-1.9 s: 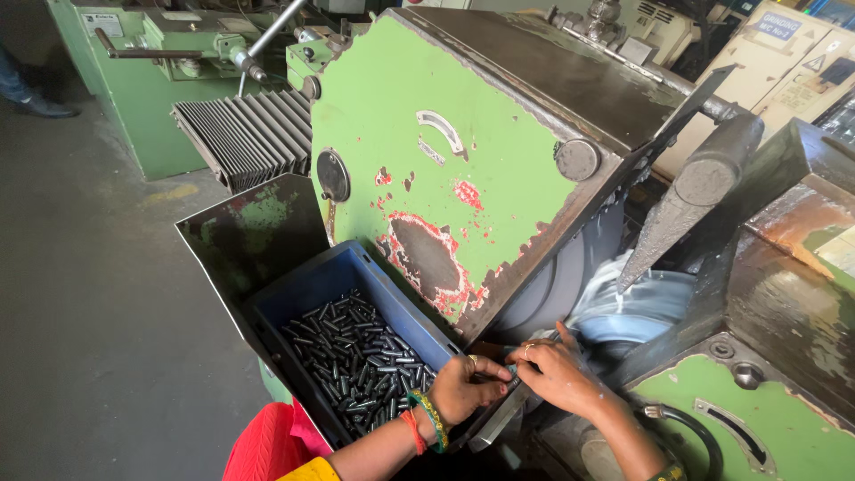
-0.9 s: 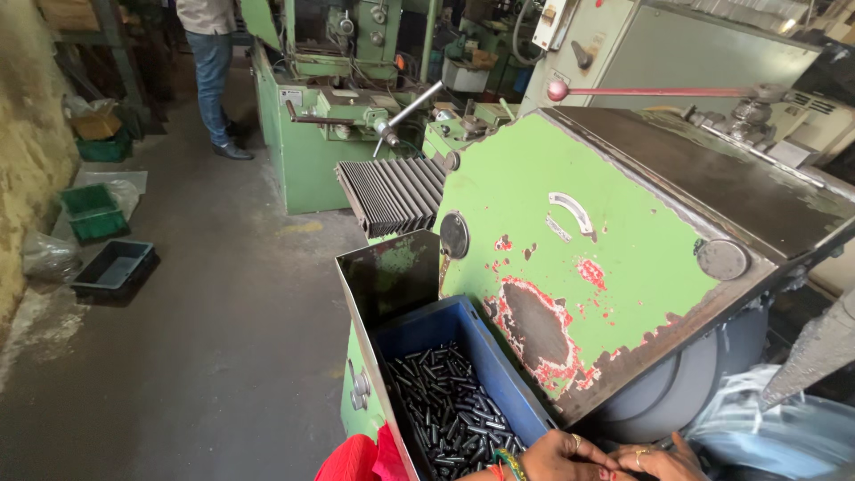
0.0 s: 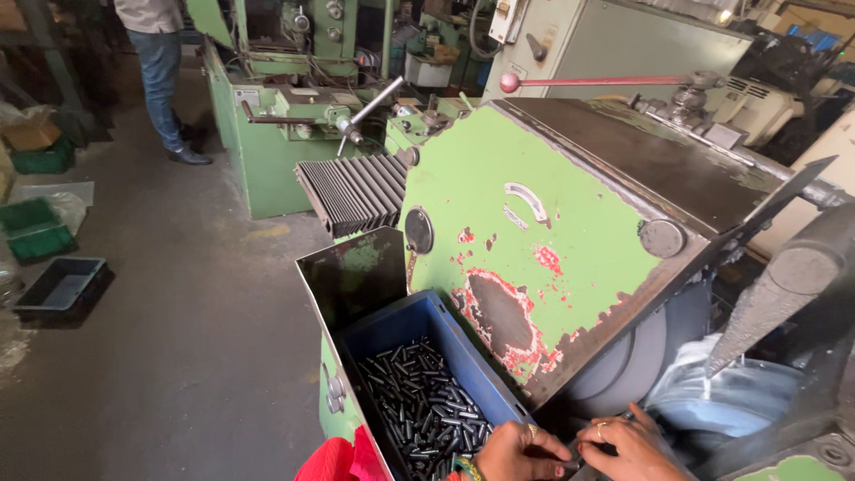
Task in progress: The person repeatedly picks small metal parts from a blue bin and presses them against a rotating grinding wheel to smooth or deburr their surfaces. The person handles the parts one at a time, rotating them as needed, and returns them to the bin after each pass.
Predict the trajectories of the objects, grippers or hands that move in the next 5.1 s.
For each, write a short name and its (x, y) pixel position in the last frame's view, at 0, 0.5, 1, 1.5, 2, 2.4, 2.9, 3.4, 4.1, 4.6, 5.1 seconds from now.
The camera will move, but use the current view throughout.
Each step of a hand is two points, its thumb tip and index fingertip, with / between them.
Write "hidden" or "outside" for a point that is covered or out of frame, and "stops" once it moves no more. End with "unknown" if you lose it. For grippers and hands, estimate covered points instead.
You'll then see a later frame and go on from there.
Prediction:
second handful of small steel pins: hidden hidden hidden hidden hidden hidden hidden (442, 405) (492, 429) (551, 454) (542, 454)
left hand: (555, 473)/(561, 461) (560, 448)/(577, 425) (464, 458)/(469, 431) (444, 444)/(438, 401) (453, 431)/(454, 407) (451, 438)/(453, 416) (457, 422)/(462, 405) (449, 382)/(461, 395) (497, 432)/(508, 421) (572, 474)/(572, 463) (564, 464)/(570, 461)
right hand: (586, 450)/(583, 438) (575, 467)/(583, 452) (578, 458)/(575, 449) (581, 452)/(579, 447) (582, 444)/(579, 441) (583, 444)/(579, 441) (589, 457)/(587, 451) (596, 455)/(597, 456) (595, 450)/(596, 454) (599, 451)/(595, 447) outside/(599, 465)

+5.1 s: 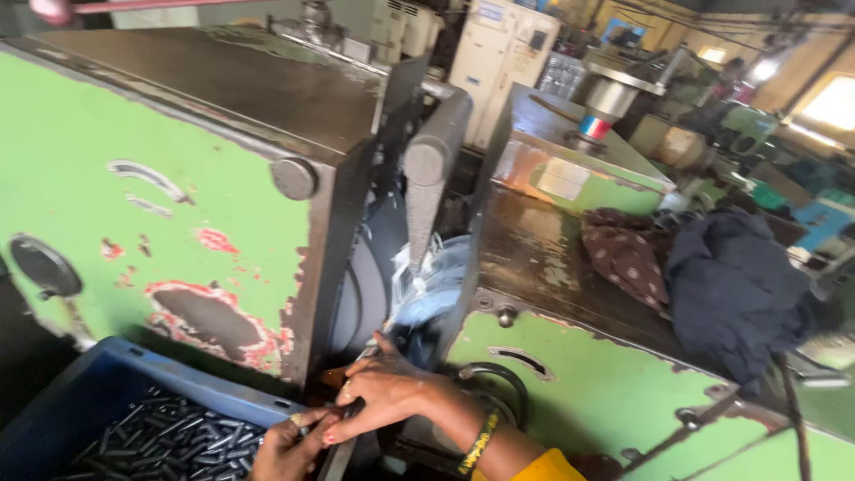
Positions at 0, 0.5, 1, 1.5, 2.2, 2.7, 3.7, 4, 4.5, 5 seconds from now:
second handful of small steel pins: (307, 430) (276, 447) (290, 437) (257, 445) (215, 455) (301, 436) (310, 415) hidden hidden hidden
left hand: (330, 425)/(337, 416) (281, 417)/(299, 410) (313, 433)/(313, 430) (321, 417)/(331, 418) (208, 448)/(211, 425) (329, 429)/(328, 421) (301, 410)/(309, 396) (313, 412)/(317, 402) (325, 410)/(325, 409) (331, 392)/(332, 393)
right hand: (337, 448)/(348, 414) (341, 418)/(344, 415) (342, 403)/(347, 407) (325, 428)/(326, 413) (342, 408)/(345, 407) (345, 402)/(345, 399) (349, 402)/(351, 402) (349, 395)/(356, 397) (348, 392)/(358, 393) (335, 418)/(348, 394)

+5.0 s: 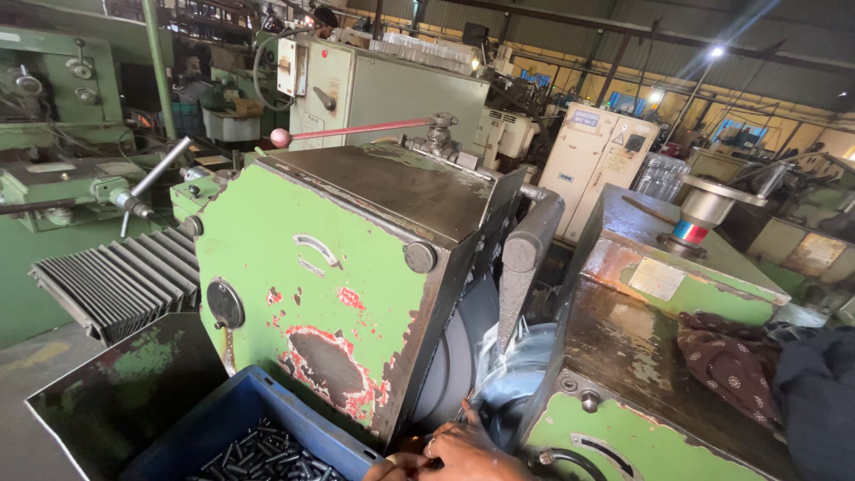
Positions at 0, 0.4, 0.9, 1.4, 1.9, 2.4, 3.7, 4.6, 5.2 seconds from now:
second handful of small steel pins: hidden hidden hidden hidden hidden hidden outside (317, 470) hidden
left hand: (417, 460)/(417, 462) (414, 456)/(418, 462) (416, 450)/(422, 455) (366, 441)/(373, 437) (378, 454)/(386, 444) (395, 456)/(401, 440) outside (337, 474)/(335, 452) outside
right hand: (421, 480)/(433, 462) (433, 465)/(436, 465) (425, 474)/(429, 468) (443, 465)/(447, 462) (449, 464)/(454, 464) (433, 468)/(437, 469) (428, 465)/(427, 464) (419, 472)/(420, 465) (421, 464)/(421, 459)

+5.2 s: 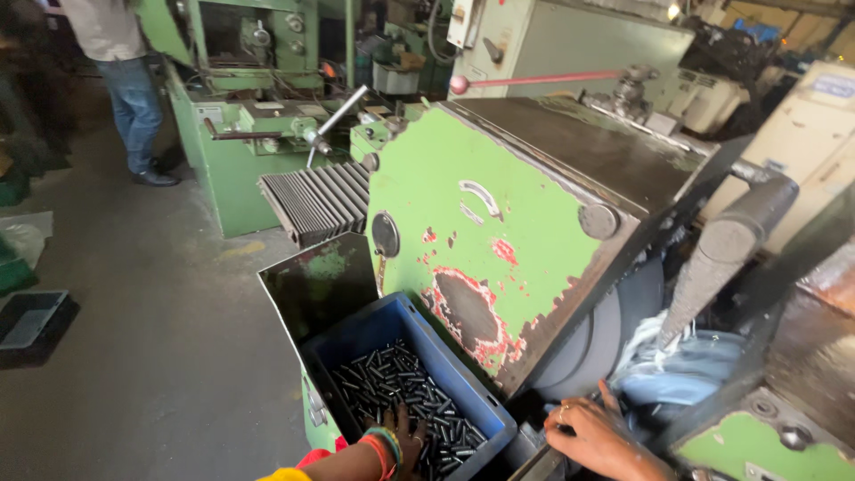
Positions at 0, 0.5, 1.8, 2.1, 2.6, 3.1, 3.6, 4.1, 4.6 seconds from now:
third handful of small steel pins: hidden hidden hidden (436, 401) (433, 421) (500, 438) (507, 436) (515, 444) (519, 438)
left hand: outside/(425, 420) outside/(429, 432) (433, 435)/(426, 425) (435, 384)/(444, 392) (435, 400)/(449, 406) (505, 428)/(511, 424) (525, 448)/(526, 437) (530, 456)/(533, 449) (515, 450)/(531, 427)

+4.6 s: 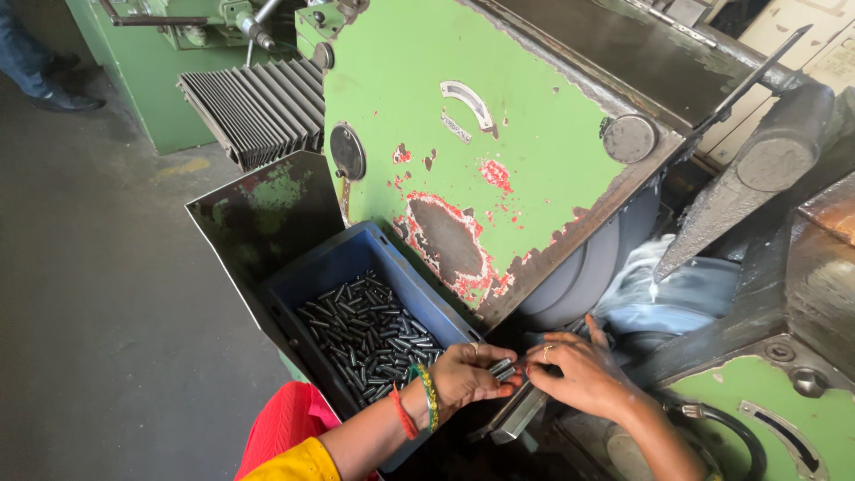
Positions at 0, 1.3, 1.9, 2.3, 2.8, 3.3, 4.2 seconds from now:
fourth handful of small steel pins: hidden hidden hidden hidden hidden (420, 368) (487, 387)
left hand: (497, 384)/(514, 358) (500, 390)/(511, 367) (494, 382)/(512, 347) (432, 362)/(402, 319) (423, 361)/(412, 334) (416, 370)/(415, 360) (507, 396)/(504, 389)

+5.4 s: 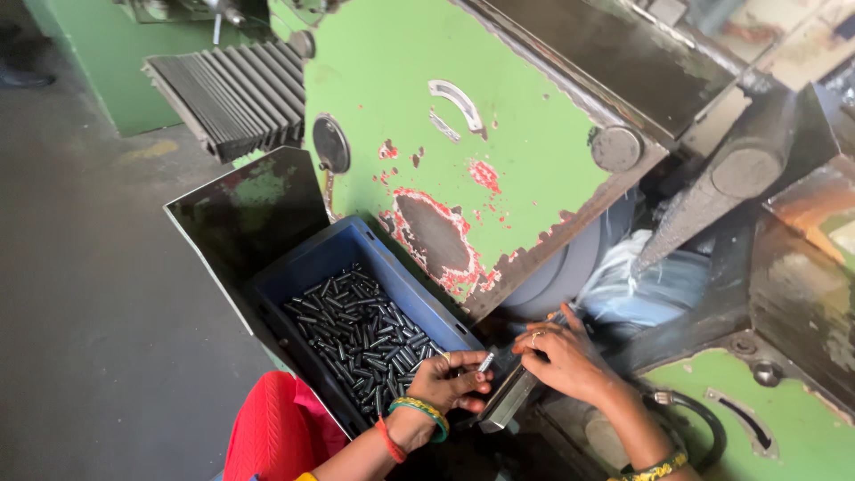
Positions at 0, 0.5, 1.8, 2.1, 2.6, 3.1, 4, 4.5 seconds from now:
left hand: (483, 375)/(488, 359) (495, 368)/(507, 366) (492, 349)/(498, 369) (466, 352)/(483, 333) (465, 363)/(473, 349) (501, 372)/(500, 356) (415, 394)/(391, 335) (390, 376)/(392, 343)
right hand: (526, 358)/(518, 352) (514, 370)/(509, 353) (514, 365)/(509, 351) (516, 374)/(511, 361) (521, 362)/(515, 354) (523, 355)/(516, 347) (519, 357)/(515, 345) (522, 362)/(516, 353)

